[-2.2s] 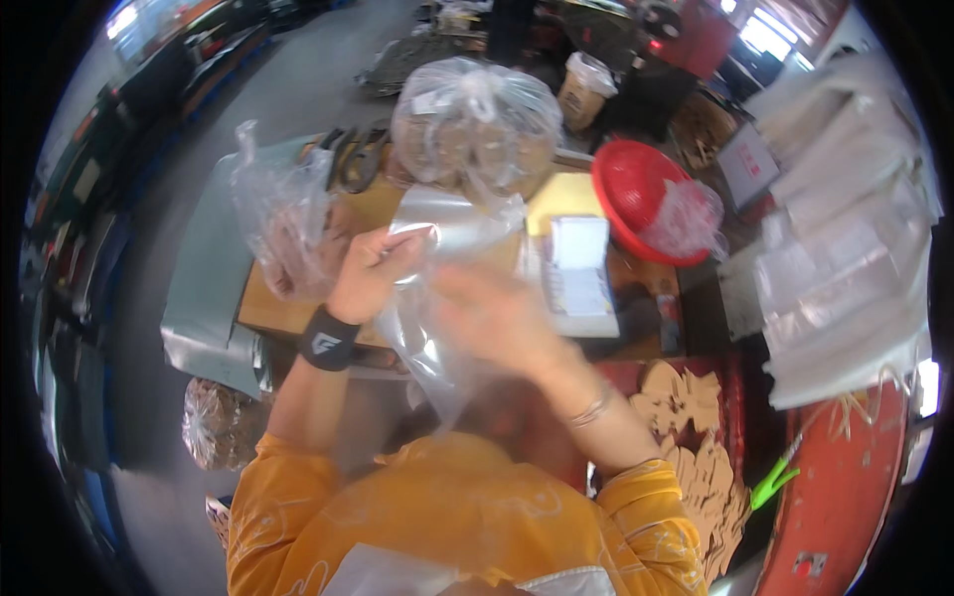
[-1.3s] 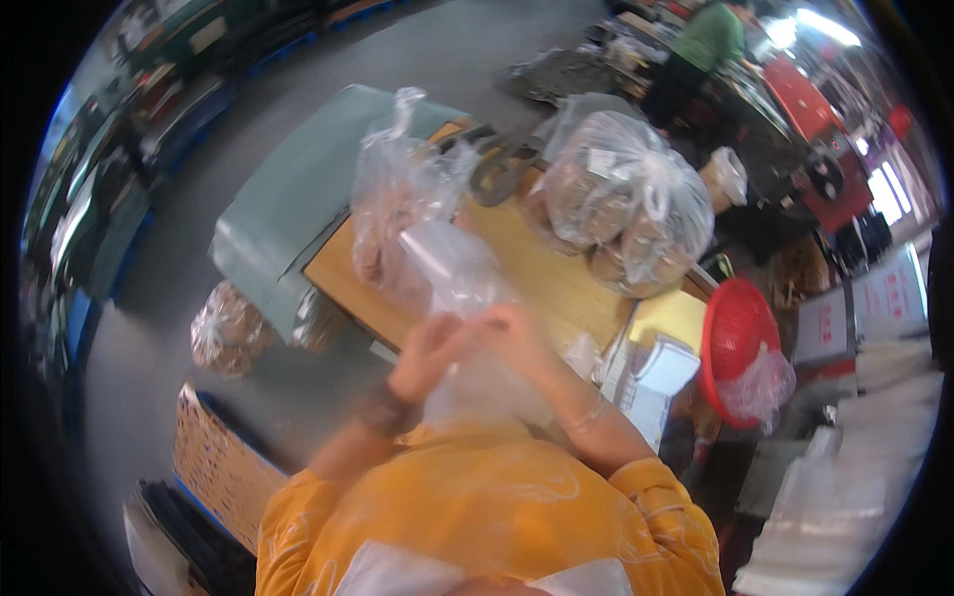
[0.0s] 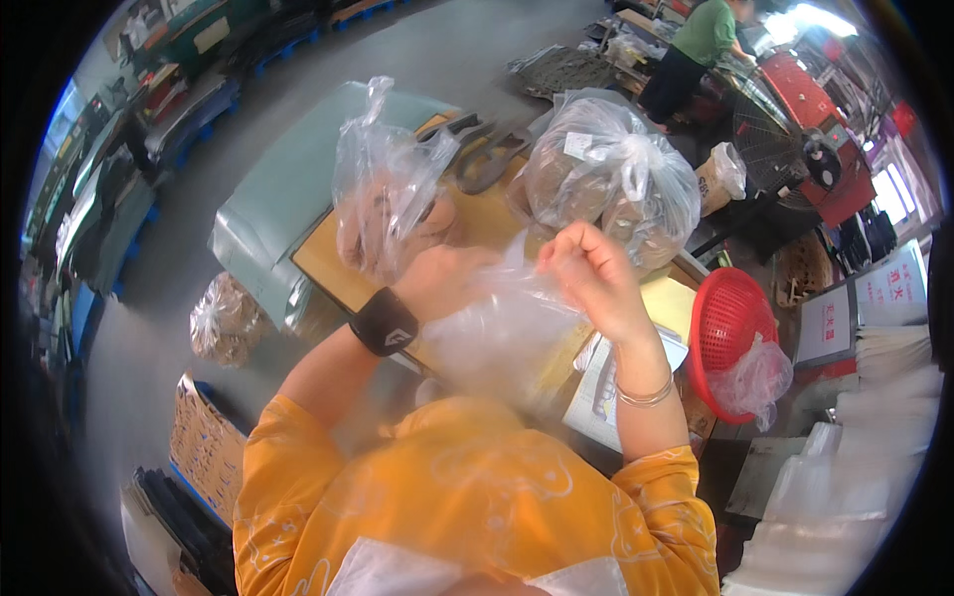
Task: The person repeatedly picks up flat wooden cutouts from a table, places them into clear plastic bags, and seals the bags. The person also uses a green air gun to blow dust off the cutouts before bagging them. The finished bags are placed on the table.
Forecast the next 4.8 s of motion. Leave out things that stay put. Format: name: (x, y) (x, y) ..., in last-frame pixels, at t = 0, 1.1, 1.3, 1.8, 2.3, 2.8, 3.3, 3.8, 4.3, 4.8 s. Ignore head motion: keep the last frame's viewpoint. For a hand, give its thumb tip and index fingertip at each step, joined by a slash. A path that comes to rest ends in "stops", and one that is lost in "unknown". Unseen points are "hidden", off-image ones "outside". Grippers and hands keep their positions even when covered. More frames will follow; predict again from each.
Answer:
clear plastic bag: (499, 320) (548, 306) (545, 298) (510, 289) (501, 321) (486, 319) (550, 319) (574, 341) stops
stack of tan cutouts: (651, 544) (651, 544) (651, 544) (651, 544) (651, 544) (651, 544) (651, 544) (651, 544) (644, 539) (665, 511)
left hand: (478, 301)/(493, 253) (474, 280)/(485, 246) (479, 281)/(490, 250) (446, 209)/(446, 211) (471, 330)/(478, 321) (458, 277)/(453, 272) (500, 294)/(508, 288) (644, 522)/(680, 498) (627, 520)/(655, 500) (664, 489)/(668, 490)
right hand: (555, 277)/(553, 272) (590, 350)/(588, 330) (642, 289)/(650, 274) (492, 324)/(488, 317) (531, 316)/(529, 323) (496, 355)/(490, 347) (540, 324)/(546, 300) (661, 556)/(679, 554) (648, 553)/(671, 554) (679, 490)/(712, 474)

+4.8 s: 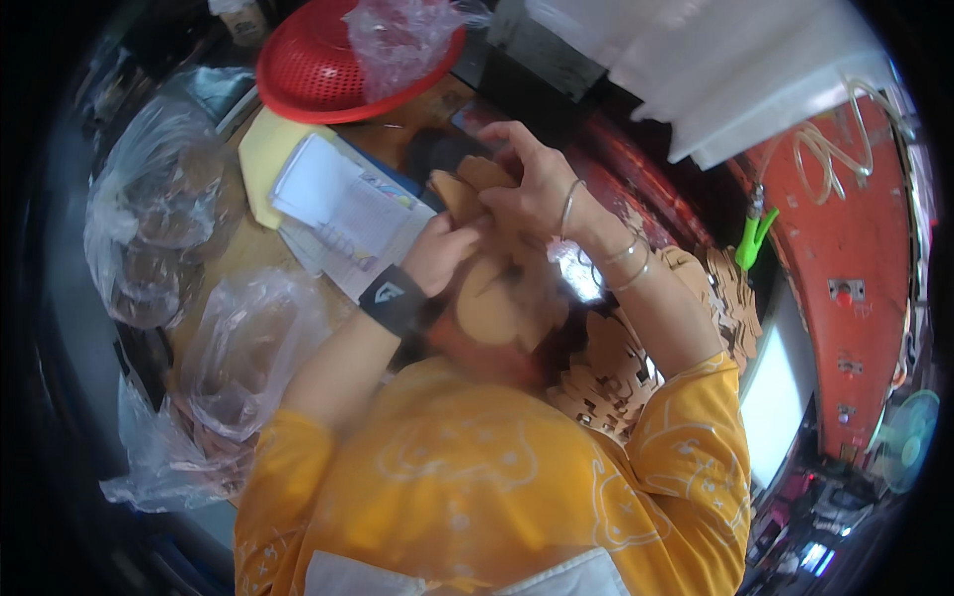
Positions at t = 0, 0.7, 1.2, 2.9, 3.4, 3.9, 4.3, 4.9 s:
clear plastic bag: (250, 346) (228, 395) (287, 364) (271, 370) (272, 396) hidden hidden hidden
green air gun: (753, 241) (753, 241) (753, 241) (753, 241) (752, 247) (798, 262) (752, 394) (741, 386)
stack of tan cutouts: (499, 253) (207, 378) (289, 370) (252, 378) (269, 408) hidden hidden hidden
single tan cutout piece: hidden hidden hidden hidden hidden hidden (685, 362) (805, 342)
left hand: (483, 217)/(494, 201) (215, 359)/(198, 349) (348, 415)/(343, 405) (315, 387)/(310, 383) (223, 347)/(223, 328) (692, 322)/(707, 310) (675, 333)/(689, 326) (776, 326)/(784, 323)
right hand: (486, 204)/(489, 135) (216, 333)/(219, 334) (275, 347)/(280, 351) (269, 394)/(260, 371) (721, 254)/(753, 235) (790, 287)/(802, 282) (756, 389)/(757, 397) (746, 385)/(753, 392)

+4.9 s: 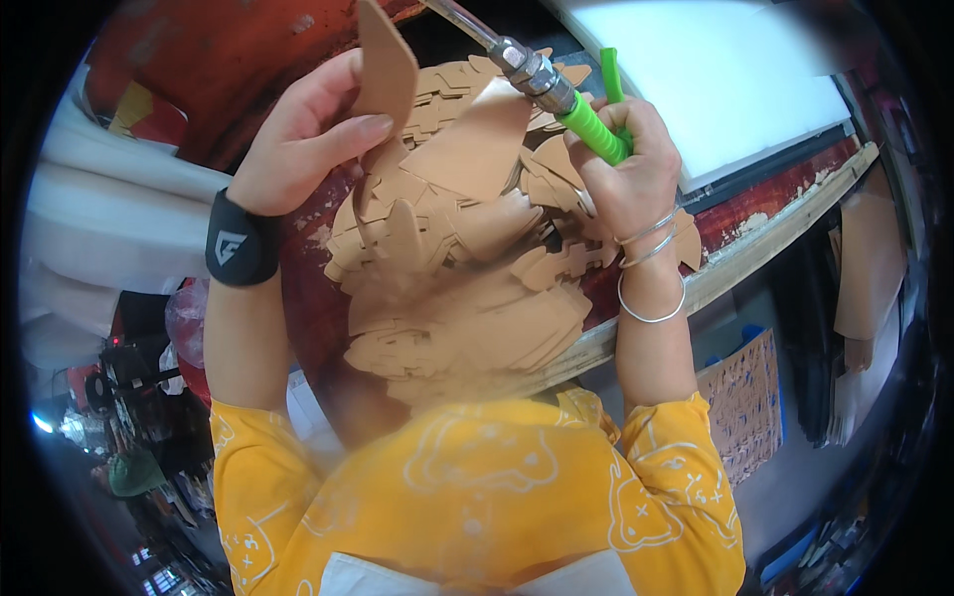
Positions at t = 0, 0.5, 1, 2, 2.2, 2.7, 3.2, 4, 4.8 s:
green air gun: (599, 131) (621, 133) (629, 136) (624, 147) (625, 150) (619, 150) (721, 64) (163, 177) (261, 132)
stack of tan cutouts: (440, 268) (440, 268) (440, 268) (463, 281) (461, 282) (460, 283) (289, 196) (306, 211) (302, 264)
single tan cutout piece: (385, 74) (478, 137) (476, 176) (476, 176) (476, 176) (476, 176) hidden hidden hidden
left hand: (373, 133)/(399, 89) (447, 180)/(455, 146) (444, 237)/(447, 168) (407, 304)/(434, 187) (403, 314)/(412, 195) (410, 304)/(454, 257) (222, 234)/(247, 176) (241, 254)/(259, 207) (259, 315)/(273, 272)
right hand: (579, 135)/(598, 126) (596, 140)/(617, 130) (599, 142)/(623, 132) (595, 156)/(616, 140) (595, 155)/(616, 140) (593, 155)/(613, 140) (655, 73)/outside unknown

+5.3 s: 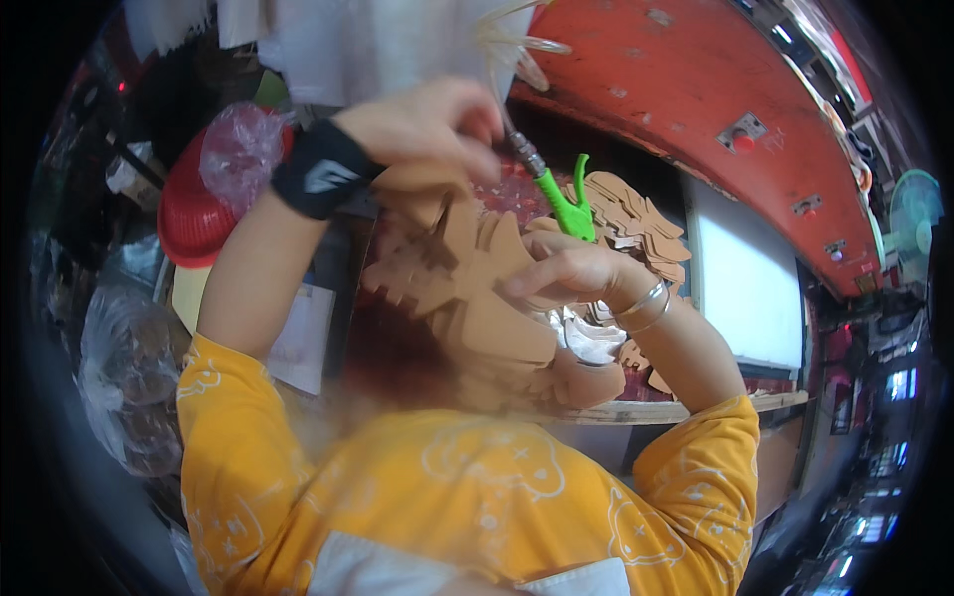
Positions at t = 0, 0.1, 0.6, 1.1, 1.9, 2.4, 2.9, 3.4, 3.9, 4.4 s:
green air gun: (569, 209) (569, 209) (569, 209) (615, 158) (705, 242) (529, 150) stops
stack of tan cutouts: (470, 276) (465, 261) (452, 251) (414, 211) (395, 230) (331, 302) (253, 488) (197, 568) outside (185, 571)
left hand: (463, 171)/(463, 155) (366, 125)/(391, 157) (414, 233)/(447, 223) (377, 197)/(412, 180) (383, 246)/(416, 219) (305, 306)/(290, 278) (222, 490)/(183, 466) (214, 580)/(194, 557) unknown
right hand: (504, 279)/(481, 277) (504, 251)/(474, 250) (498, 261)/(500, 217) (600, 126)/(609, 71) (849, 167)/(805, 30) (411, 193)/(425, 46) (243, 482)/(225, 471) (197, 559)/(177, 555) unknown

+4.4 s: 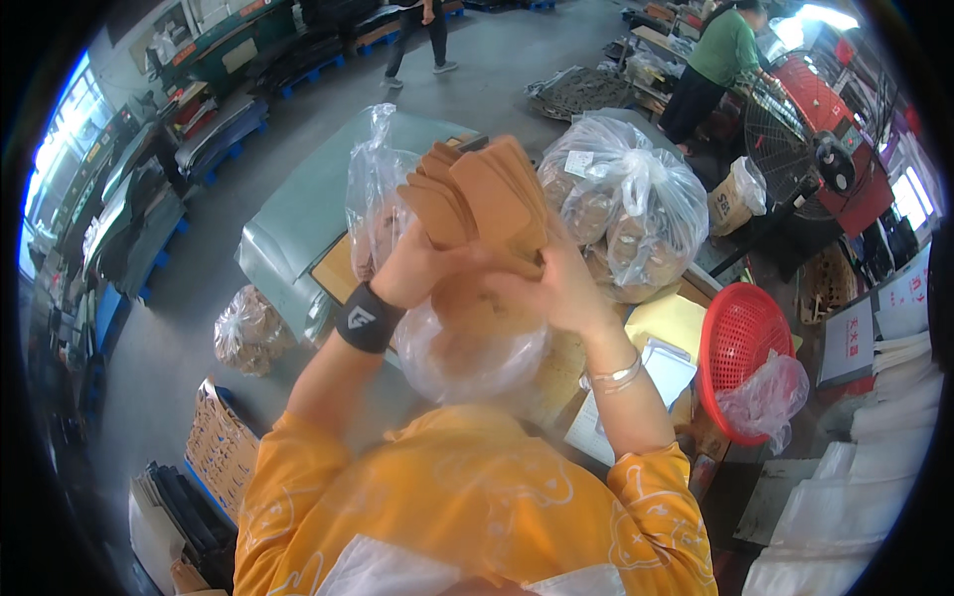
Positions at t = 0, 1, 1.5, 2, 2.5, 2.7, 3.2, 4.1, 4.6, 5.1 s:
clear plastic bag: (470, 355) (470, 355) (470, 355) (470, 325) (488, 322) (496, 319) stops
stack of tan cutouts: (480, 231) (477, 344) (465, 330) (466, 307) (472, 311) (471, 309) (480, 296) hidden hidden hidden
left hand: (483, 254)/(484, 201) (422, 308)/(433, 316) (439, 337)/(433, 330) (484, 349)/(494, 330) (470, 360)/(486, 343) (462, 361)/(487, 338) (475, 333)/(482, 320) outside outside outside
right hand: (493, 283)/(506, 209) (489, 320)/(476, 325) (475, 315)/(473, 315) (497, 391)/(507, 357) (523, 317)/(549, 303) (523, 315)/(550, 297) (489, 376)/(495, 356) unknown

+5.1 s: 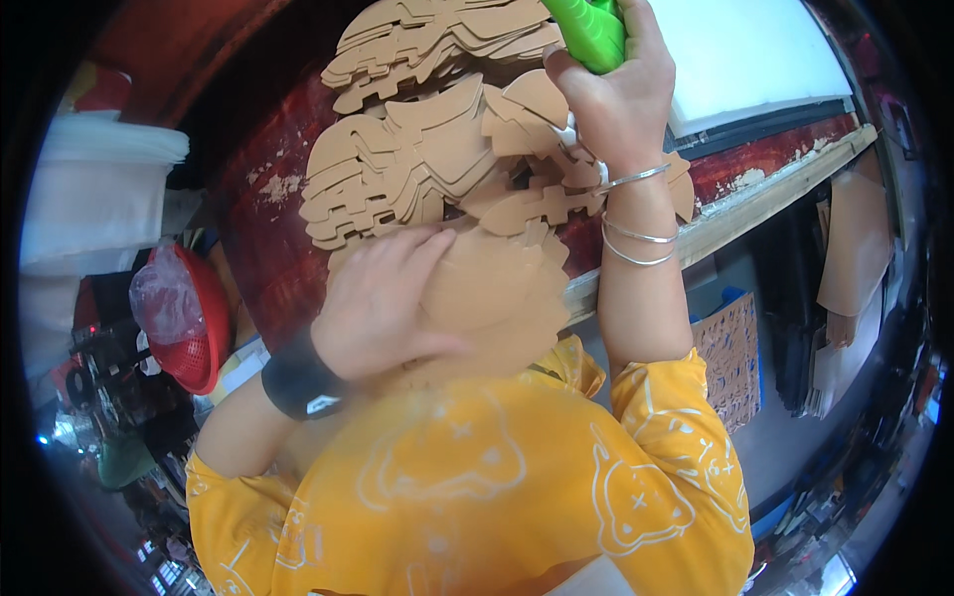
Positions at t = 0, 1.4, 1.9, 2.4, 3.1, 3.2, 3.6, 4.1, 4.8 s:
green air gun: (589, 30) (556, 41) hidden hidden outside (246, 28) (295, 124) (295, 124) (266, 80)
stack of tan cutouts: (462, 305) (467, 327) (257, 213) (227, 219) (234, 288) (250, 297) (316, 359) (197, 314) (318, 313)
left hand: (459, 342)/(451, 223) (466, 374)/(480, 317) (213, 285)/(228, 202) (190, 278)/(189, 211) (212, 355)/(212, 282) (224, 361)/(221, 289) (284, 376)/(289, 318) (243, 410)/(260, 334) (286, 373)/(277, 313)
right hand: (568, 55)/outside (526, 73)/outside unknown

